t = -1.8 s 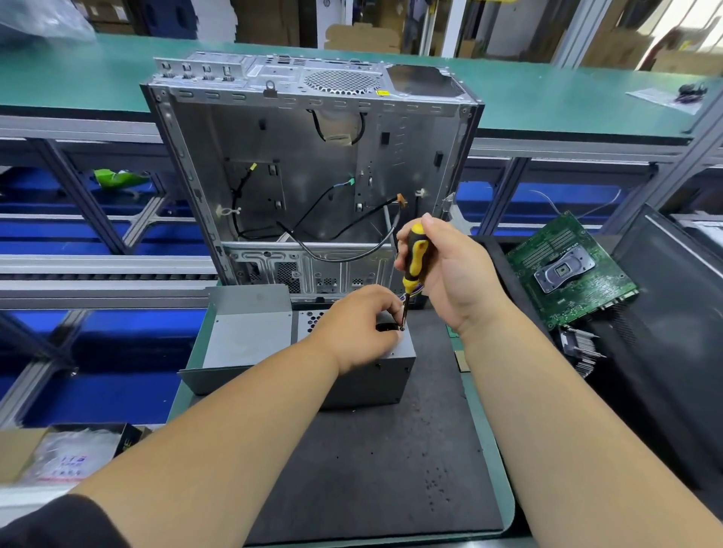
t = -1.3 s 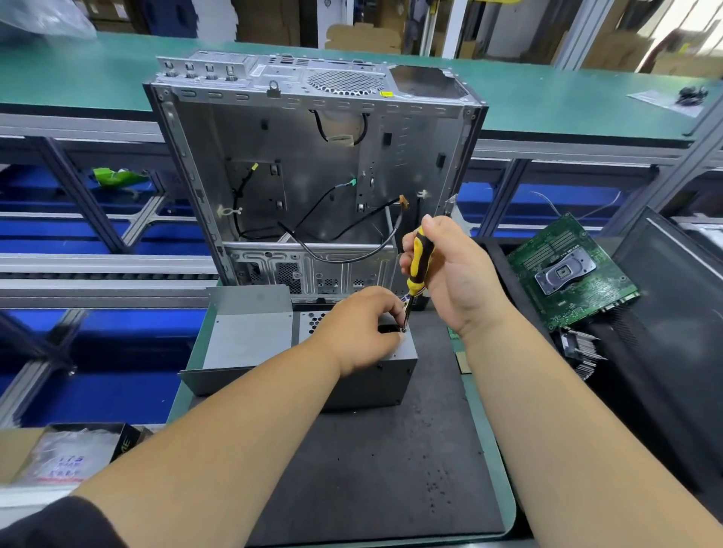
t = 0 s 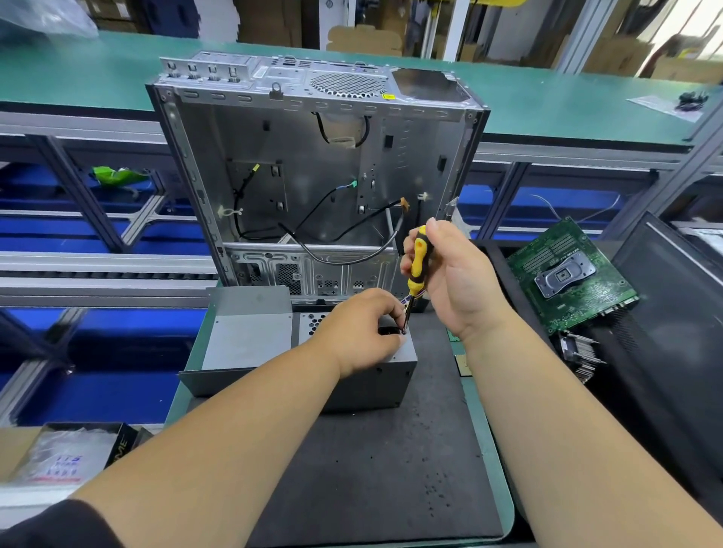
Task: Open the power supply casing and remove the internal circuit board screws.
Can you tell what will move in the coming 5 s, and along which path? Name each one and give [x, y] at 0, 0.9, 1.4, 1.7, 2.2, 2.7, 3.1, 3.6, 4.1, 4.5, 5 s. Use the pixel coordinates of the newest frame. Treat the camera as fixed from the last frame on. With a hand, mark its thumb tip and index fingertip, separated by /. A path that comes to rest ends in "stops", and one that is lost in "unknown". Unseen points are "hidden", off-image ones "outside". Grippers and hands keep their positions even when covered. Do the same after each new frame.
yellow and black screwdriver: [417, 275] [421, 276] [420, 273] [419, 276] [422, 274] [417, 274] [430, 276] [504, 253] [604, 288] [628, 306] [557, 258]
small metal screw: [403, 332] [403, 332] [403, 332] [403, 332] [403, 332] [403, 332] [414, 317] [427, 296] [516, 373] [549, 397] hidden
left hand: [399, 337]/[404, 329] [397, 338]/[403, 330] [398, 338]/[404, 330] [398, 339]/[403, 330] [401, 339]/[407, 329] [398, 335]/[402, 333] [410, 327]/[404, 322] [421, 302]/[427, 300] [513, 376]/[519, 378] [549, 387]/[564, 376] [473, 310]/[488, 302]
right hand: [425, 224]/[413, 242] [444, 214]/[405, 242] [436, 224]/[400, 239] [429, 217]/[420, 246] [445, 217]/[402, 236] [423, 237]/[400, 240] [425, 248]/[429, 238] [531, 222]/[531, 225] [642, 264]/[642, 269] [659, 287]/[656, 290] [591, 231]/[584, 235]

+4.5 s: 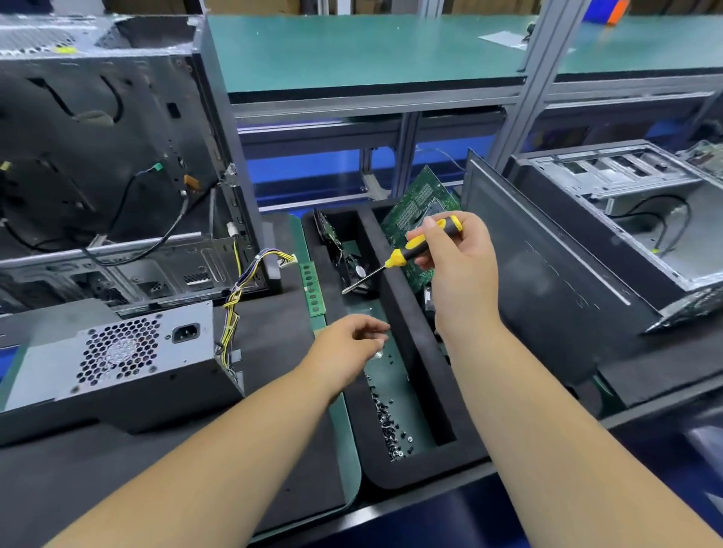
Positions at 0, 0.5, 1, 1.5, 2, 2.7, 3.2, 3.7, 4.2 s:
yellow and black screwdriver: [409, 250] [309, 213] [177, 261] [133, 274] [105, 285] [106, 280] [96, 272] [94, 274] [113, 273]
left hand: [379, 344]/[389, 330] [265, 286]/[274, 275] [156, 354]/[163, 329] [158, 349]/[151, 335] [158, 351]/[148, 340] [170, 343]/[152, 334] [164, 344]/[153, 334] stops
right hand: [430, 224]/[430, 227] [332, 177]/[330, 183] [179, 229]/[178, 224] [128, 244]/[129, 237] [97, 262]/[80, 250] [81, 262]/[93, 270] [73, 256]/[61, 221] [73, 237]/[66, 241] [111, 213]/[77, 234]

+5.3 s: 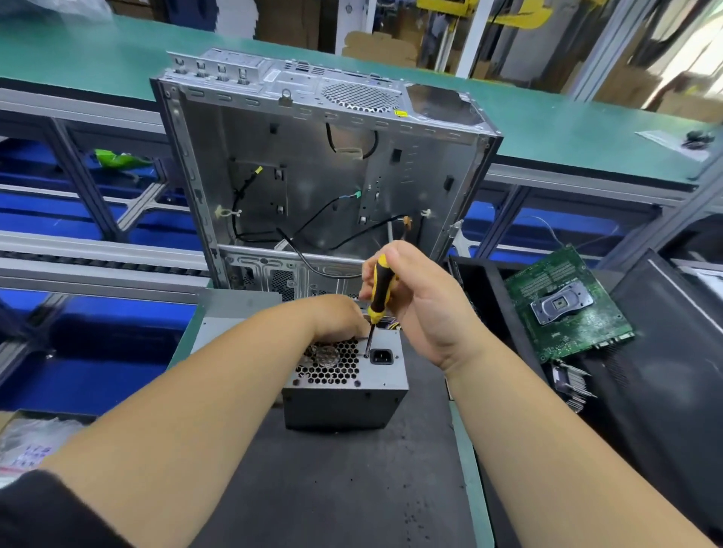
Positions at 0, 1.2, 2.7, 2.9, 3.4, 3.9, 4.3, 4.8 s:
left hand: [365, 330]/[351, 336] [383, 336]/[368, 339] [374, 366]/[368, 350] stops
right hand: [385, 254]/[375, 273] [399, 246]/[377, 264] [392, 244]/[385, 266] [387, 248]/[373, 267] [388, 248]/[384, 272] [392, 239]/[375, 271] [411, 245]/[362, 268] [386, 253]/[377, 271]

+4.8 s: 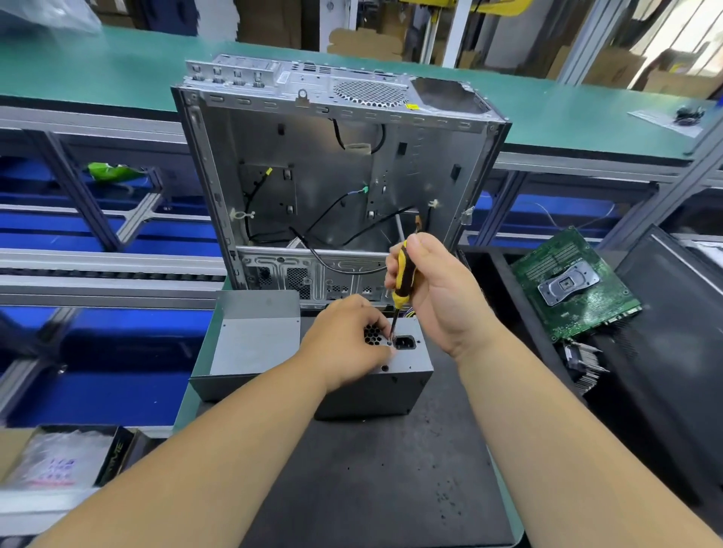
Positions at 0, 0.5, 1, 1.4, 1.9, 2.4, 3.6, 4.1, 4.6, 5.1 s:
yellow and black screwdriver: [403, 288] [407, 287] [405, 286] [416, 282] [427, 270] [545, 294] [599, 314] [480, 314] [456, 318] [455, 277]
grey power supply unit: [366, 365] [365, 366] [364, 367] [365, 368] [363, 368] [350, 363] [350, 363] [362, 366] [359, 367] [369, 366]
small metal screw: [390, 342] [390, 342] [390, 342] [390, 342] [387, 327] [477, 353] hidden hidden hidden hidden
left hand: [394, 349]/[390, 338] [388, 348]/[391, 335] [388, 349]/[394, 337] [390, 349]/[396, 338] [392, 333]/[391, 333] [469, 351]/[478, 362] [473, 332]/[490, 313] [386, 341]/[387, 327] [410, 338]/[385, 329] [371, 330]/[379, 324]
right hand: [405, 240]/[397, 258] [409, 245]/[406, 259] [419, 230]/[387, 262] [421, 238]/[419, 250] [442, 226]/[433, 236] [569, 246]/[562, 259] [590, 281]/[591, 287] [451, 289]/[459, 294] [427, 305]/[430, 301] [449, 264]/[446, 256]

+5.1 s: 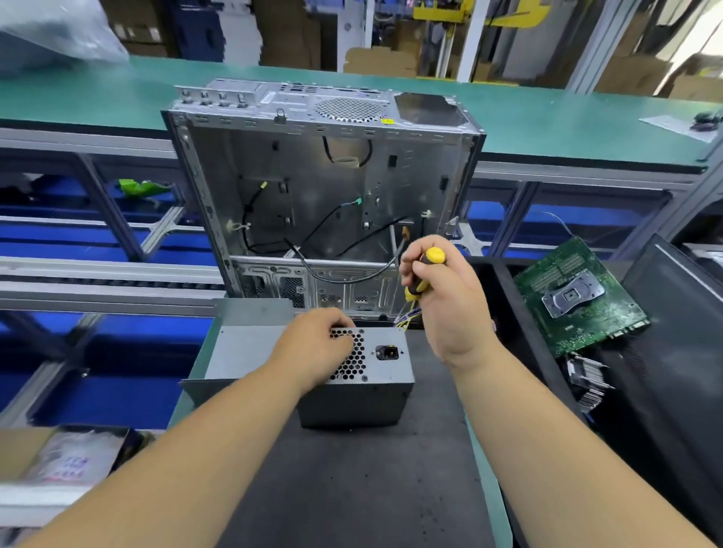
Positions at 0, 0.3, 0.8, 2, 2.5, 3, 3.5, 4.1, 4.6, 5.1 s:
yellow and black screwdriver: [416, 286] [370, 287] [365, 292] [357, 291] [361, 295] [362, 297] [357, 297] [355, 301] [356, 297] [364, 293]
left hand: [348, 339]/[355, 333] [360, 340]/[349, 331] [356, 342]/[344, 332] [371, 339]/[343, 337] [368, 342]/[352, 338] [367, 340]/[351, 340] [367, 339]/[352, 335] [377, 352]/[353, 335] [382, 351]/[351, 345] [383, 349]/[352, 343]
right hand: [411, 273]/[405, 265] [367, 259]/[358, 263] [369, 250]/[356, 270] [361, 245]/[350, 268] [361, 246]/[363, 268] [375, 239]/[348, 275] [360, 246]/[353, 267] [357, 253]/[354, 275] [354, 245]/[352, 265] [381, 229]/[348, 272]

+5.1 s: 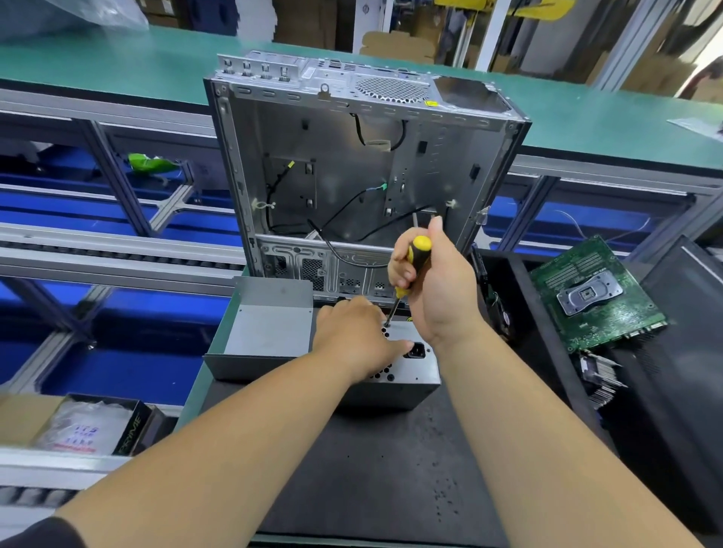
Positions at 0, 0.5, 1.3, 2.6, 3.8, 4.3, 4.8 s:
yellow and black screwdriver: [407, 279] [400, 279] [403, 281] [401, 263] [404, 262] [410, 263] [403, 261]
left hand: [413, 337]/[380, 329] [412, 339]/[380, 326] [412, 339]/[380, 331] [409, 328]/[378, 320] [408, 327]/[379, 322] [384, 313]/[386, 312] [385, 312]/[387, 311]
right hand: [428, 216]/[395, 256] [420, 222]/[387, 252] [424, 219]/[390, 252] [420, 208]/[389, 232] [426, 213]/[386, 227] [439, 207]/[393, 226] [419, 223]/[393, 220]

